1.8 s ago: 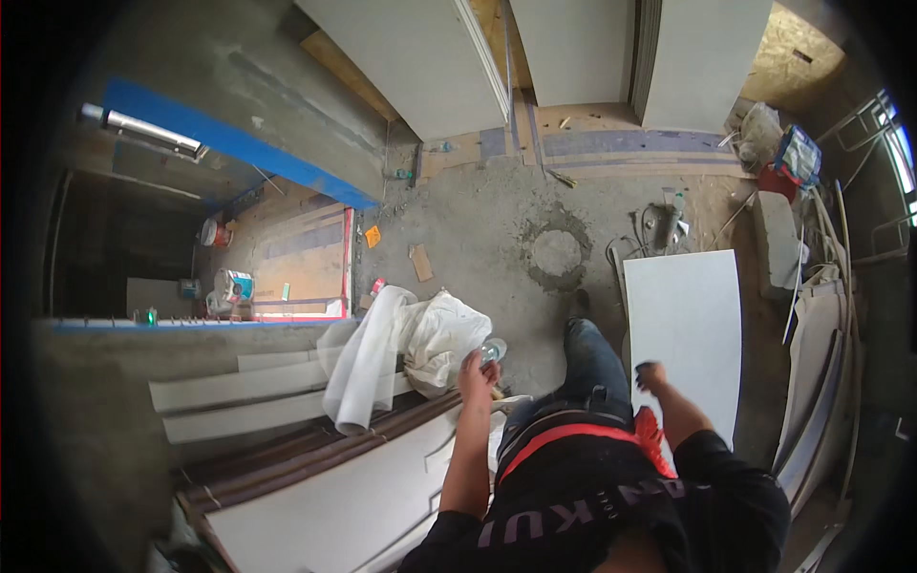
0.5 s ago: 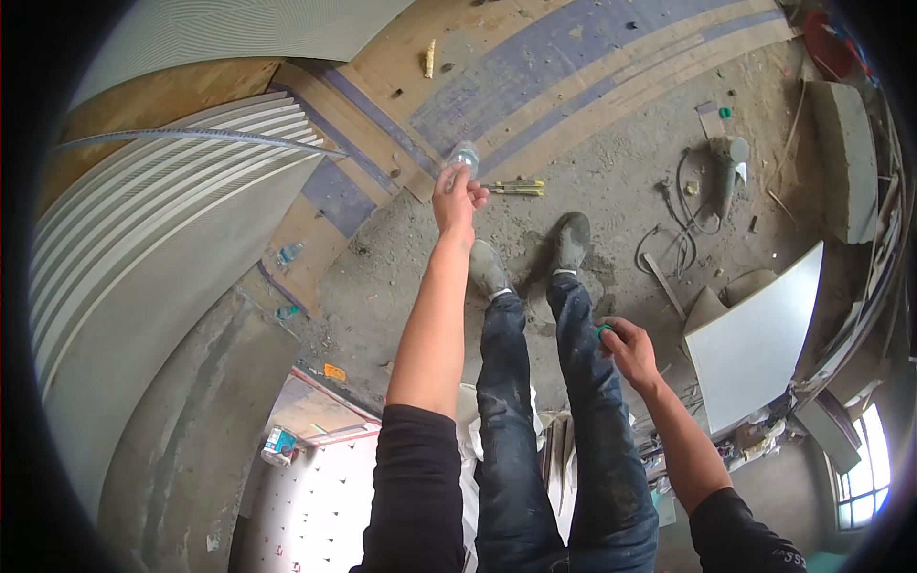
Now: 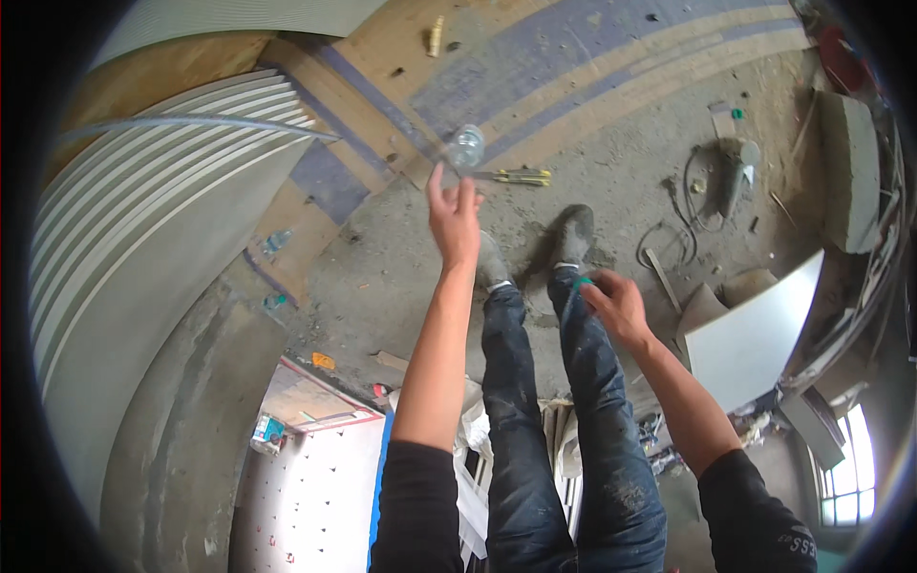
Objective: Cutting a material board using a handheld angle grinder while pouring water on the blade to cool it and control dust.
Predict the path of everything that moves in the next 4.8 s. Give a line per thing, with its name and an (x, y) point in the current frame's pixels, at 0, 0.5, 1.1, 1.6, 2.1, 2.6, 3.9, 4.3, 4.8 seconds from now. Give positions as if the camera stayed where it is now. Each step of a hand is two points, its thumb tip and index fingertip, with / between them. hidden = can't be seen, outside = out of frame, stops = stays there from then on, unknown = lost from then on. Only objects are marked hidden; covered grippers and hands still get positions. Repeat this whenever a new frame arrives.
green bottle cap: (582, 285) (530, 282) (509, 337) (545, 361) (554, 356) (534, 374) hidden hidden hidden
yellow and black utility knife: (516, 176) (516, 176) (512, 229) (507, 222) (515, 227) (583, 269) hidden hidden hidden
left hand: (476, 182)/(452, 167) (523, 275)/(531, 273) (527, 323)/(526, 317) (552, 349)/(558, 350) (556, 343)/(566, 343) (541, 369)/(544, 350) unknown
right hand: (582, 287)/(582, 289) (533, 288)/(534, 272) (530, 213)/(526, 201) (536, 232)/(545, 226) (510, 214)/(520, 215) (592, 275)/(598, 254) unknown

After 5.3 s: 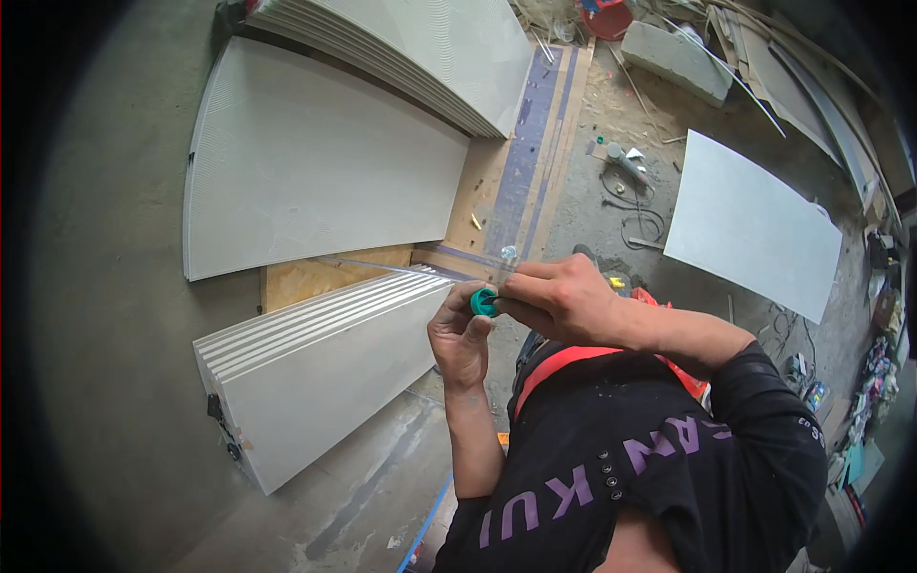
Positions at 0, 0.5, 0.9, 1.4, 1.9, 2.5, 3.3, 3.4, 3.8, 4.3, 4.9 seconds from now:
green bottle cap: (484, 302) (478, 288) (487, 287) (490, 282) (501, 286) (549, 275) (565, 290) (565, 287) (562, 276) (566, 281) (579, 276)
yellow and black utility knife: (585, 288) (594, 271) (606, 242) (619, 240) (631, 249) (589, 274) (630, 330) (619, 314) (620, 316) (621, 320) (635, 314)
left hand: (487, 322)/(483, 287) (476, 304)/(475, 271) (478, 302)/(494, 280) (468, 290)/(496, 265) (488, 303)/(505, 274) (565, 300)/(544, 263) (582, 311)/(558, 278) (583, 306)/(558, 275) (583, 301)/(559, 260) (587, 308)/(565, 269) (602, 298)/(579, 268)
right hand: (508, 312)/(515, 298) (504, 295)/(512, 280) (524, 299)/(516, 280) (529, 293)/(525, 270) (541, 301)/(531, 284) (565, 287)/(561, 283) (584, 287)/(580, 301) (586, 287)/(579, 283) (585, 270)/(576, 262) (583, 279)/(588, 295) (605, 280)/(592, 268)

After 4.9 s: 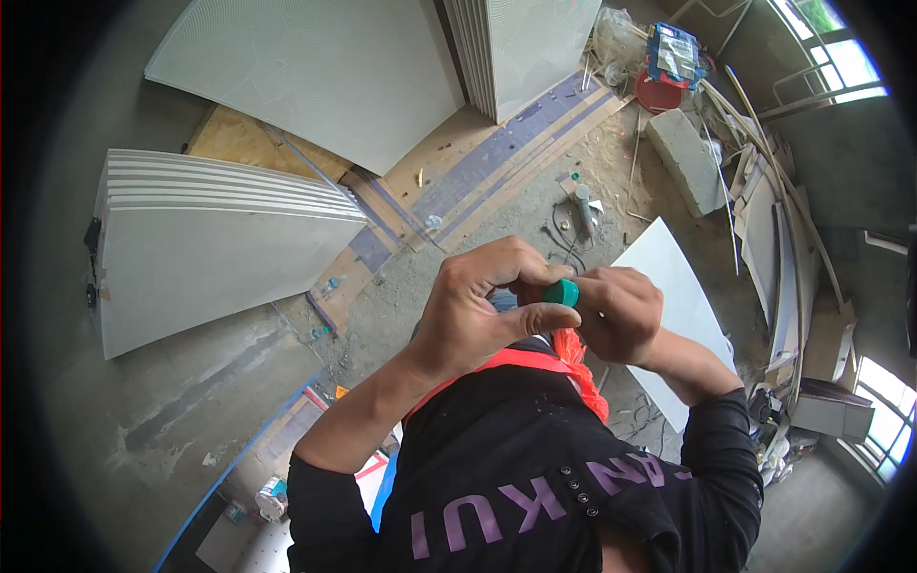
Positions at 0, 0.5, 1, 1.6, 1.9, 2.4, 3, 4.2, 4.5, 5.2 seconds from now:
green bottle cap: (560, 292) (574, 290) (570, 274) (524, 268) (526, 275) (530, 291) (530, 285) (489, 251) (455, 276) (433, 258)
yellow and black utility knife: (585, 354) (594, 356) (609, 297) (619, 241) (606, 275) (577, 339) hidden (560, 272) (551, 278) (479, 205)
left hand: (573, 325)/(563, 284) (581, 321)/(578, 279) (581, 294)/(560, 283) (521, 240)/(513, 278) (519, 240)/(511, 266) (541, 312)/(530, 282) (546, 302)/(520, 297) (501, 260)/(486, 239) (462, 279)/(454, 280) (437, 259)/(430, 256)
right hand: (571, 307)/(569, 290) (582, 296)/(568, 312) (576, 292)/(578, 271) (550, 276)/(548, 265) (530, 262)/(533, 262) (538, 289)/(529, 307) (539, 300)/(540, 289) (541, 223)/(541, 231) (533, 256)/(538, 268) (456, 225)/(456, 206)

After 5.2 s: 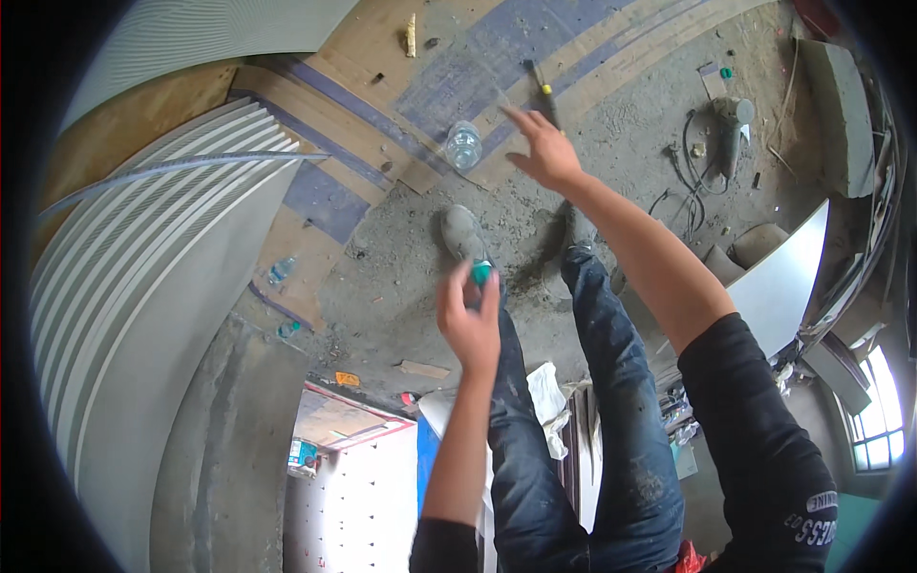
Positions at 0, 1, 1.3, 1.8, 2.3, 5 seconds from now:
clear plastic water bottle: (461, 146) (459, 143) (461, 139) (516, 215) (683, 538) (724, 420)
green bottle cap: (481, 272) (463, 156) (462, 157) hidden hidden (717, 447)
blue and silver handheld power cutter: hidden hidden hidden hidden (780, 549) (694, 401)
left hand: (494, 277)/(471, 265) (487, 164)/(434, 135) (486, 147)/(452, 118) (519, 224)/(512, 193) (650, 521)/(691, 501) (729, 416)/(717, 419)
right hand: (515, 151)/(513, 102) (502, 156)/(484, 115) (488, 178)/(460, 149) (531, 268)/(511, 246) (685, 563)/(702, 552) (679, 395)/(677, 393)

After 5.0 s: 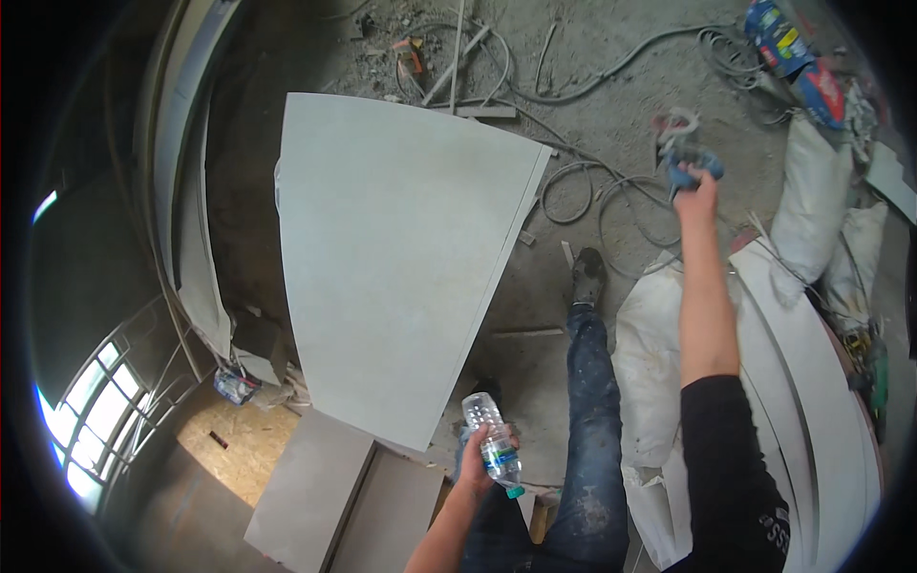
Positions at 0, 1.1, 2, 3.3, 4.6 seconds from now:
clear plastic water bottle: (491, 440) (392, 263) (395, 261) (401, 259) (406, 261)
green bottle cap: (514, 491) (447, 268) (450, 269) (444, 279) (445, 285)
blue and silver handheld power cutter: (685, 152) (477, 338) (475, 316) (470, 300) (469, 300)
left hand: (484, 428)/(508, 432) (379, 262)/(379, 242) (396, 265)/(392, 238) (414, 268)/(411, 244) (419, 271)/(418, 250)
right hand: (693, 169)/(695, 160) (570, 312)/(547, 314) (563, 295)/(541, 300) (559, 285)/(541, 290) (558, 288)/(542, 292)

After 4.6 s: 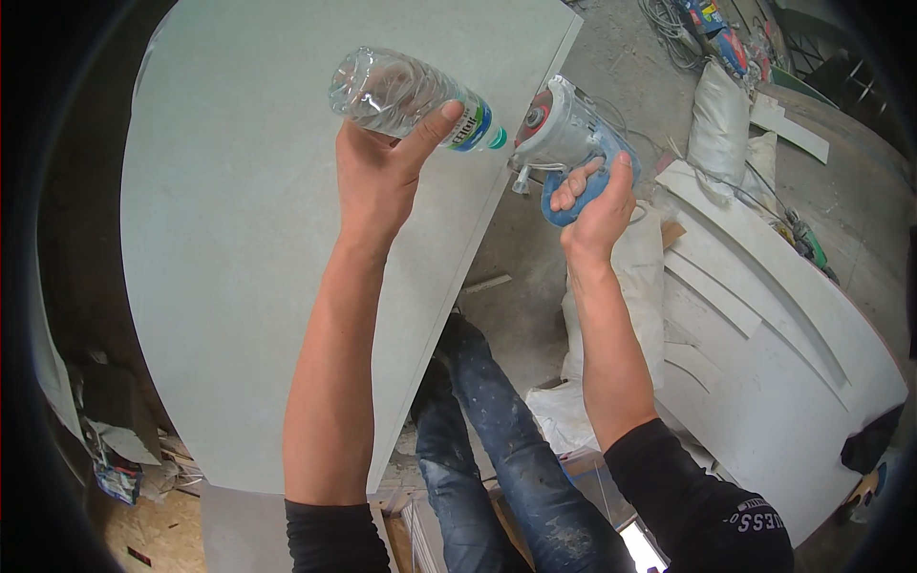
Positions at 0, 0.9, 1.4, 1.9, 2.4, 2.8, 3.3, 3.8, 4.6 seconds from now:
clear plastic water bottle: (411, 100) (411, 94) (408, 94) (415, 85) (411, 79) (416, 83) (411, 85) (397, 93) (400, 86)
right hand: (629, 155)/(593, 170) (629, 157)/(590, 172) (627, 156)/(590, 172) (626, 157)/(590, 174) (625, 156)/(588, 173) (625, 160)/(587, 177) (629, 165)/(589, 183) (630, 173)/(591, 184) (631, 178)/(591, 193)

